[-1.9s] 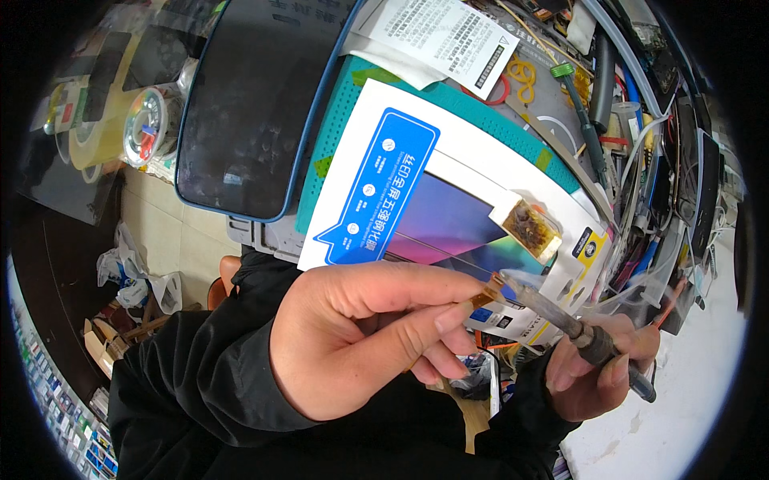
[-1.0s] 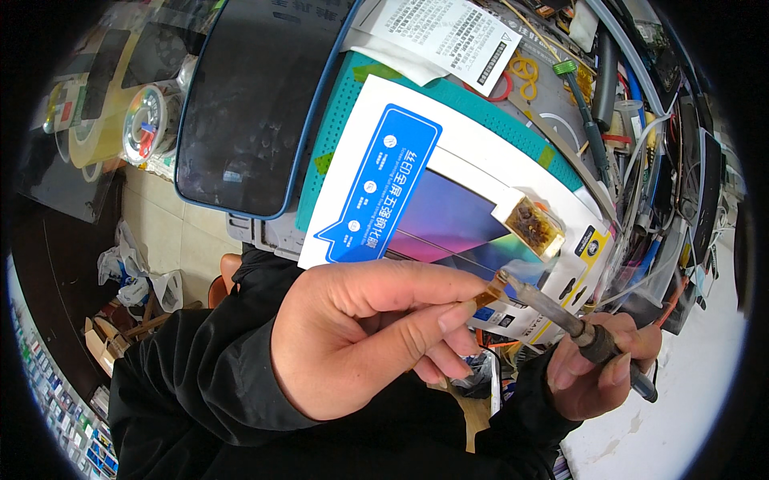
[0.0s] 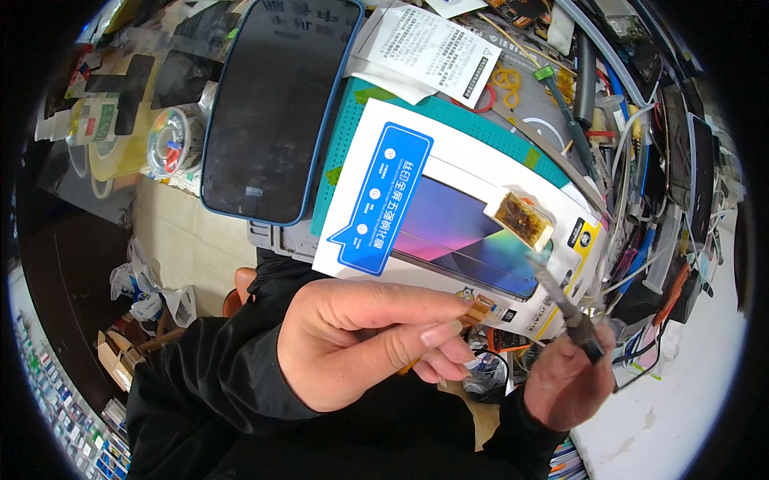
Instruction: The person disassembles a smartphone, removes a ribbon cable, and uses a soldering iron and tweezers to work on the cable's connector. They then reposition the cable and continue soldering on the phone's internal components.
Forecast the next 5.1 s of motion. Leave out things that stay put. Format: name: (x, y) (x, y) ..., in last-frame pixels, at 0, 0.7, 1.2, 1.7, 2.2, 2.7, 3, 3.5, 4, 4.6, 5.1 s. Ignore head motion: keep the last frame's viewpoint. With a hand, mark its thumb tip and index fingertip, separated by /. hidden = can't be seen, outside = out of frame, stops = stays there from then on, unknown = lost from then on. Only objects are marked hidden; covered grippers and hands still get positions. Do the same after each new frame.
amber ribbon cable: (471, 317) (438, 326) (457, 301) (469, 297) (480, 295) stops
soldering iron: (579, 328) (533, 296) stops
metal tweezers: (559, 161) (559, 161) (579, 160) (631, 201) (640, 351) (592, 343) (581, 343) (566, 333) (568, 334) (568, 330) (560, 328)
left hand: (430, 340)/(471, 306) (410, 340)/(436, 321) (430, 319)/(453, 290) (442, 315)/(464, 285) (457, 313)/(474, 289) (455, 306)/(468, 287) (457, 309)/(469, 290) (457, 308)/(470, 292) (456, 308)/(471, 291) (449, 302)/(463, 282) (453, 304)/(466, 283)
right hand: (615, 361)/(595, 326) (585, 364)/(556, 346) (593, 186)/(594, 168) (630, 226)/(640, 191) (643, 360)/(652, 328) (599, 370)/(609, 324) (591, 395)/(600, 335) (577, 366)/(585, 324) (579, 362)/(587, 320) (572, 352)/(581, 319) (557, 351)/(576, 321)

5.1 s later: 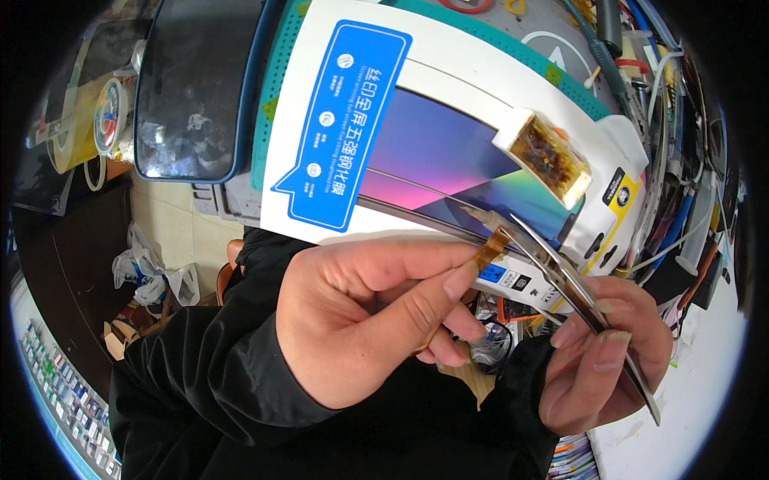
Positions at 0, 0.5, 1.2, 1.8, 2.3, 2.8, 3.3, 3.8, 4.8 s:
metal tweezers: (591, 313) (592, 317) (589, 317) (587, 319) (587, 321) (587, 321) (611, 326) (597, 325) (584, 323)
right hand: (590, 351)/(613, 307) (595, 350)/(613, 309) (587, 351)/(611, 308) (587, 352)/(606, 309) (585, 354)/(603, 314) (586, 355)/(606, 312) (618, 381)/(626, 320) (589, 393)/(612, 323) (564, 373)/(598, 325)

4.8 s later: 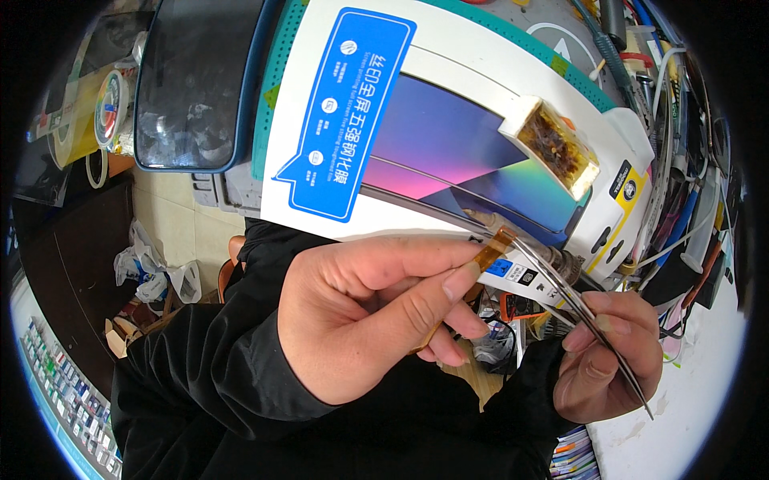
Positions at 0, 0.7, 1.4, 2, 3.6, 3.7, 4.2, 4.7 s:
amber ribbon cable: hidden (487, 257) (489, 263) (491, 279) (483, 317) (479, 327) (428, 345) (414, 407)
metal tweezers: (591, 320) (590, 328) (589, 335) (588, 349) (660, 386) (666, 389) (614, 327) (715, 388)

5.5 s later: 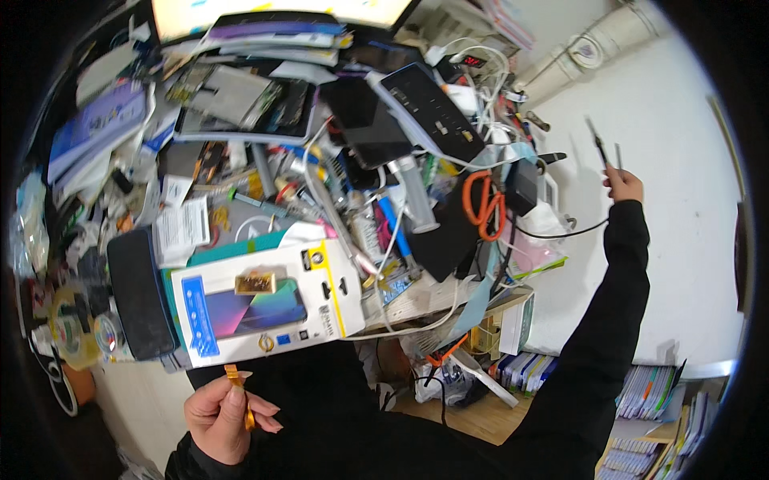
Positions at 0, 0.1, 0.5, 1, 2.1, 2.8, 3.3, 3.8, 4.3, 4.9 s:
amber ribbon cable: (237, 383) (236, 375) (245, 362) (266, 356) (221, 374) (249, 374) (248, 376) (248, 374) (240, 367) (242, 365)
soldering iron: (600, 145) (588, 147) (547, 128) (539, 123) stops
metal tweezers: (620, 166) (609, 163) (580, 151) (585, 130) (264, 207) (309, 380) (309, 380) (312, 370) (321, 335) (327, 360)
left hand: (230, 386)/(244, 367) (228, 380)/(239, 360) (235, 370)/(246, 349) (256, 375)/(268, 354) (215, 395)/(223, 370) (241, 396)/(246, 365) (241, 398)/(244, 366) (240, 397)/(245, 365) (232, 389)/(241, 360) (233, 386)/(242, 359)
right hand: (608, 165)/(606, 174) (596, 163)/(595, 174) (571, 157)/(574, 167) (575, 132)/(580, 135) (240, 212)/(240, 192) (318, 411)/(310, 380) (316, 406)/(309, 381) (326, 405)/(324, 375) (329, 371)/(308, 366) (326, 388)/(309, 389)

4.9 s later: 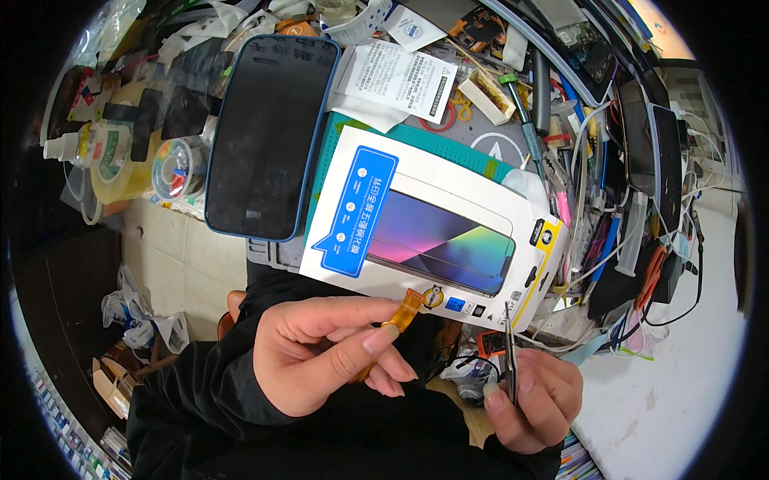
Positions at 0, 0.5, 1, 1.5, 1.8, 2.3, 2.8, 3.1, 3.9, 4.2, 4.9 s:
amber ribbon cable: (401, 318) (396, 321) (391, 324) (411, 320) (435, 335) (431, 390) (438, 382) (495, 323) (462, 257) (456, 245) (469, 262)
metal tweezers: (511, 362) (507, 371) (547, 279) (561, 273) (599, 343) (529, 386) (531, 370) (618, 377) hidden hidden hidden
right hand: (479, 385)/(478, 390) (485, 388)/(481, 399) (535, 296)/(541, 279) (563, 283)/(560, 257) (610, 330)/(562, 321) (466, 386)/(452, 352) (484, 370)/(476, 342) (599, 366)/(602, 341) (606, 326)/(604, 320) (611, 326)/(607, 325) (578, 369)/(576, 362)

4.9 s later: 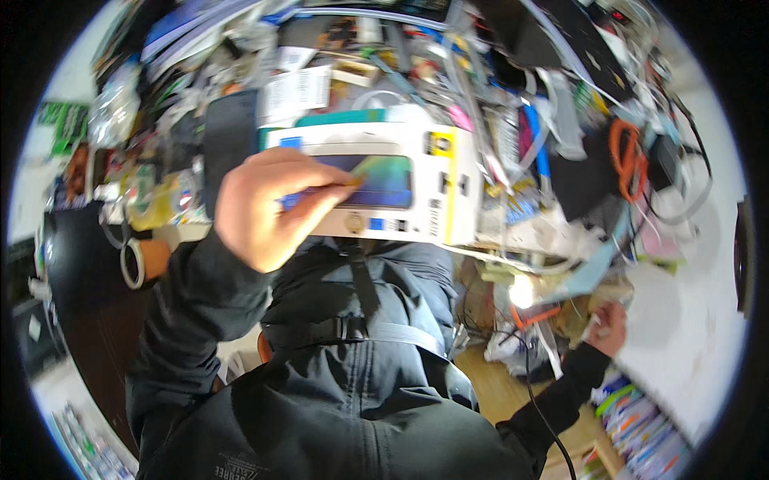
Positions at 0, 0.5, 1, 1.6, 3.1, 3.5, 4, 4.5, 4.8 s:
amber ribbon cable: (356, 181) (358, 198) (353, 184) (341, 170) (306, 165) stops
metal tweezers: hidden (605, 327) (534, 301) (606, 350) (206, 79) (216, 90) (214, 93) (198, 37) (255, 304)
clear plastic film: hidden hidden hidden hidden (190, 150) (172, 164) (177, 167) (149, 177) (149, 177)
left hand: (336, 192)/(343, 181) (337, 198)/(343, 188) (336, 184)/(340, 170) (321, 169)/(331, 152) (183, 241)/(155, 214) (170, 215)/(157, 203) (182, 225)/(162, 204) (173, 272)/(123, 255) (254, 280)/(234, 244)
right hand: (615, 308)/(612, 301) (589, 306)/(585, 304) (490, 279)/(487, 255) (569, 312)/(553, 269) (202, 91)/(216, 82) (219, 95)/(218, 90) (222, 94)/(223, 86) (200, 54)/(204, 48) (268, 275)/(225, 255)

